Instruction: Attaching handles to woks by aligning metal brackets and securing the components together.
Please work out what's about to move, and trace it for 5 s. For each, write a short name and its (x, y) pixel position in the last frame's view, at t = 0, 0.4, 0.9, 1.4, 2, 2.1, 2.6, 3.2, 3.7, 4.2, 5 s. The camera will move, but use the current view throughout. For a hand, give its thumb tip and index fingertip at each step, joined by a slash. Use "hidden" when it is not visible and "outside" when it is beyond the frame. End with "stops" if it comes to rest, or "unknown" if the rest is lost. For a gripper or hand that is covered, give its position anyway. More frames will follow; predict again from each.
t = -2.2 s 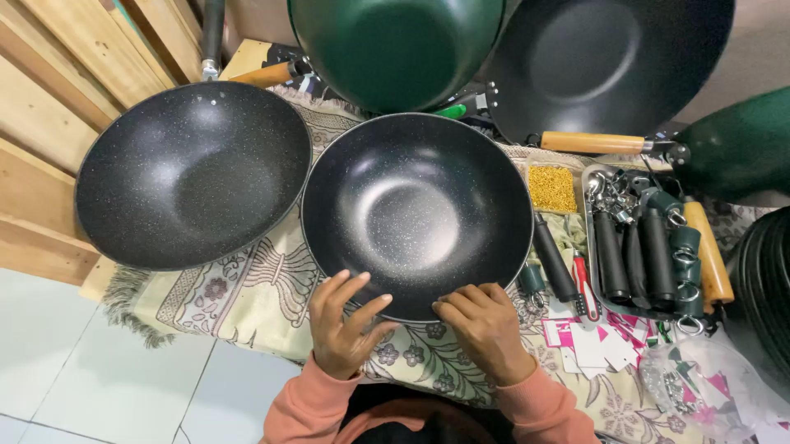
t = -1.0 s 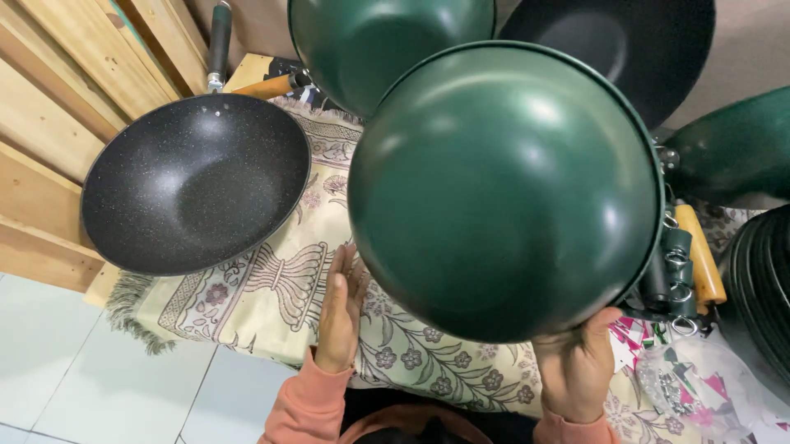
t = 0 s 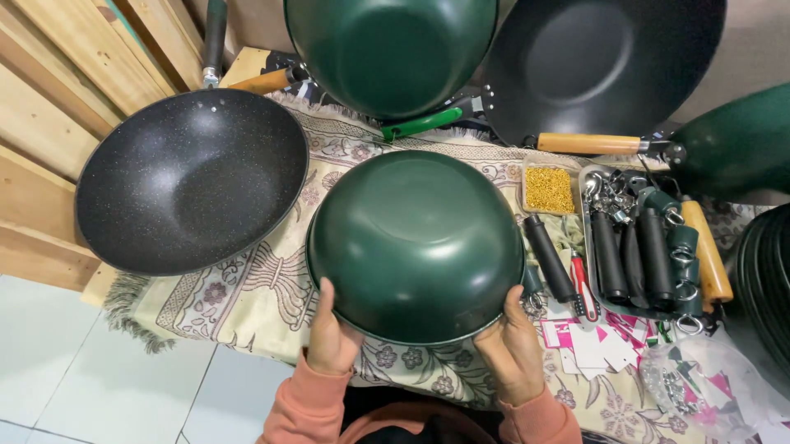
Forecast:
green wok with black speckled interior and no handle: (416, 247) (413, 227) (414, 223) (408, 214) (405, 217) (405, 218) (406, 219) (406, 220) (407, 221) (404, 221) (400, 219)
left hand: (325, 280)/(350, 254) (425, 317)/(434, 296) (443, 305)/(444, 279) (429, 294)/(444, 288) (425, 300)/(434, 285) (425, 300)/(433, 283) (431, 297)/(442, 293) (429, 298)/(442, 295) (430, 303)/(441, 295) (427, 309)/(436, 309) (426, 305)/(438, 311)
right hand: (519, 285)/(487, 262) (501, 267)/(471, 245) (482, 273)/(467, 256) (543, 302)/(553, 286) (574, 315)/(587, 299) (570, 314)/(582, 299) (529, 311)/(544, 307) (534, 306)/(542, 308) (537, 307)/(543, 308) (554, 303)/(555, 303) (589, 205)/(610, 182)

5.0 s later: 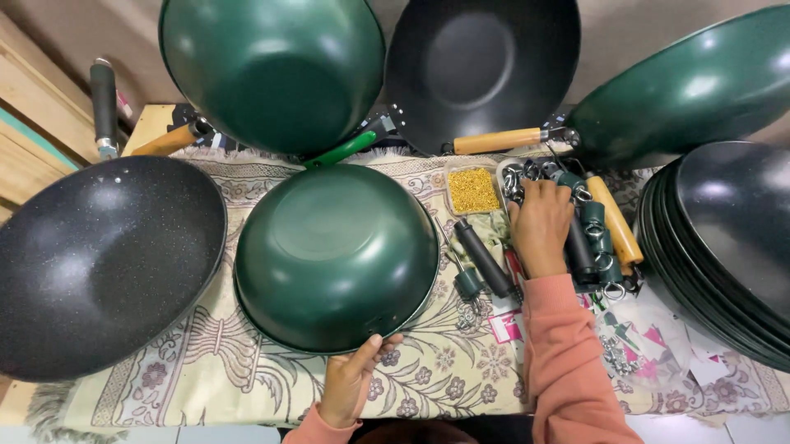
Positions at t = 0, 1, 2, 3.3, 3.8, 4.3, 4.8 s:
green wok with black speckled interior and no handle: (336, 258) (338, 260) (336, 262) (328, 260) stops
metal handle bracket: hidden (511, 186) (395, 338) (412, 336) (379, 350) stops
left hand: (377, 338)/(390, 341) (379, 340)/(392, 339) (377, 341)/(373, 317) (366, 348)/(381, 335) (365, 355)/(375, 330) (357, 343)/(374, 328) (360, 343)/(368, 328)
right hand: (512, 206)/(525, 183) (542, 193)/(539, 184) (421, 362)/(419, 348) (421, 365)/(419, 355) (394, 383)/(389, 372) (390, 382)/(383, 371) (397, 382)/(400, 355)

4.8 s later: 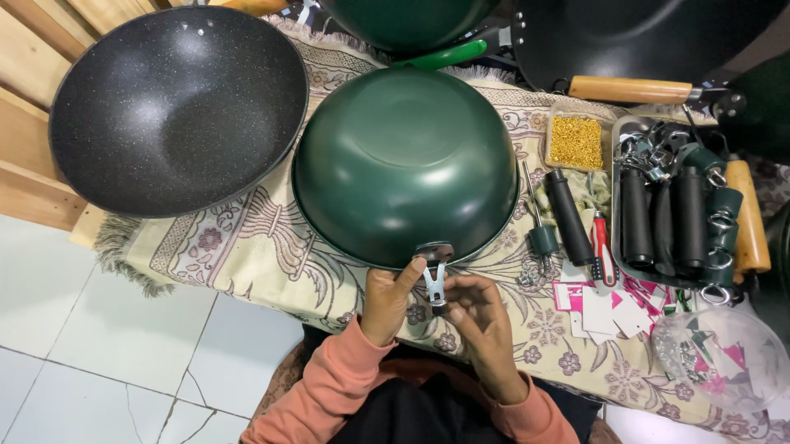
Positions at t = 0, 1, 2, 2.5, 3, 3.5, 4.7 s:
left hand: (425, 260)/(433, 248) (433, 259)/(434, 244) (439, 248)/(440, 250) (439, 246)/(438, 246) (439, 248)/(435, 244) (437, 251)/(436, 251) (436, 254)/(432, 257)
right hand: (451, 309)/(459, 284) (456, 252)/(457, 240) (455, 246)/(459, 238) (457, 247)/(458, 240) (455, 248)/(457, 239) (473, 254)/(466, 259) (446, 248)/(449, 243)

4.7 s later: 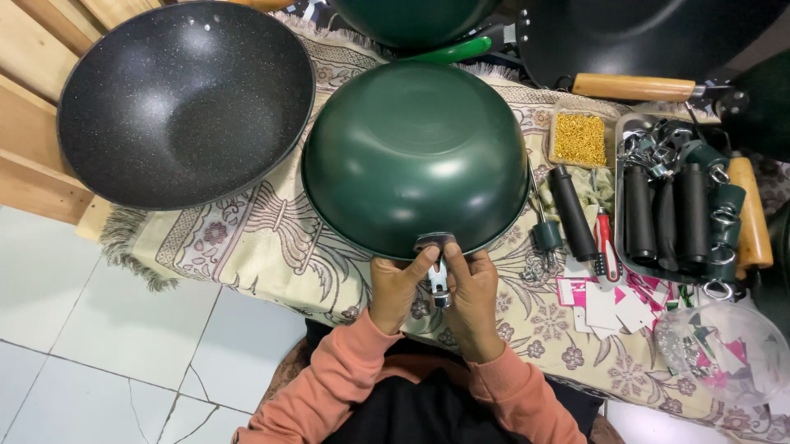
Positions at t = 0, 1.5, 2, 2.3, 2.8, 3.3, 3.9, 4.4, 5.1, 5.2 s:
metal handle bracket: (437, 266) (434, 266) (434, 267) (434, 267) (433, 268) (432, 267) (434, 263) (436, 250) stops
left hand: (439, 249)/(435, 251) (433, 251)/(428, 243) (432, 249)/(427, 243) (433, 249)/(427, 240) (432, 250)/(426, 241) (431, 248)/(421, 232) (431, 245)/(424, 230) (431, 231)/(417, 201) (441, 225)/(419, 191) (442, 225)/(420, 192)
right hand: (449, 243)/(451, 238) (457, 246)/(451, 243) (455, 242)/(447, 243) (463, 249)/(456, 263) (452, 254)/(450, 253) (540, 276)/(536, 264) (524, 276)/(533, 268) (531, 271)/(534, 268) (437, 228)/(444, 209) (433, 230)/(444, 211)

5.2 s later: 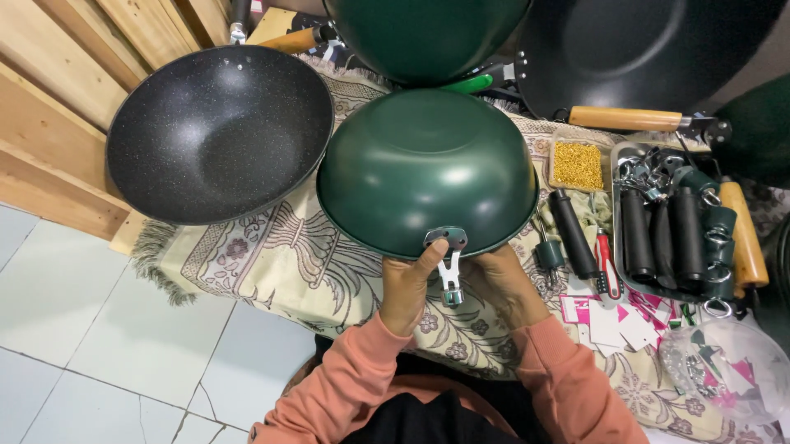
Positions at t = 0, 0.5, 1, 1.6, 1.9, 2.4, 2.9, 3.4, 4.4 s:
metal handle bracket: (449, 264) (448, 266) (447, 268) (451, 272) (454, 275) (451, 279) stops
left hand: (449, 239)/(429, 210) (448, 243)/(429, 214) (448, 243)/(430, 213) (449, 251)/(436, 226) (453, 251)/(439, 224) (449, 258)/(437, 231) (444, 255)/(427, 224) (443, 256)/(428, 226) (448, 252)/(436, 231)
right hand: (441, 245)/(452, 228) (453, 251)/(457, 226) (455, 257)/(460, 249) (463, 270)/(460, 252) (463, 272)/(463, 253) (508, 290)/(505, 274) (546, 294)/(541, 284) (528, 289)/(529, 284) (469, 259)/(469, 256)

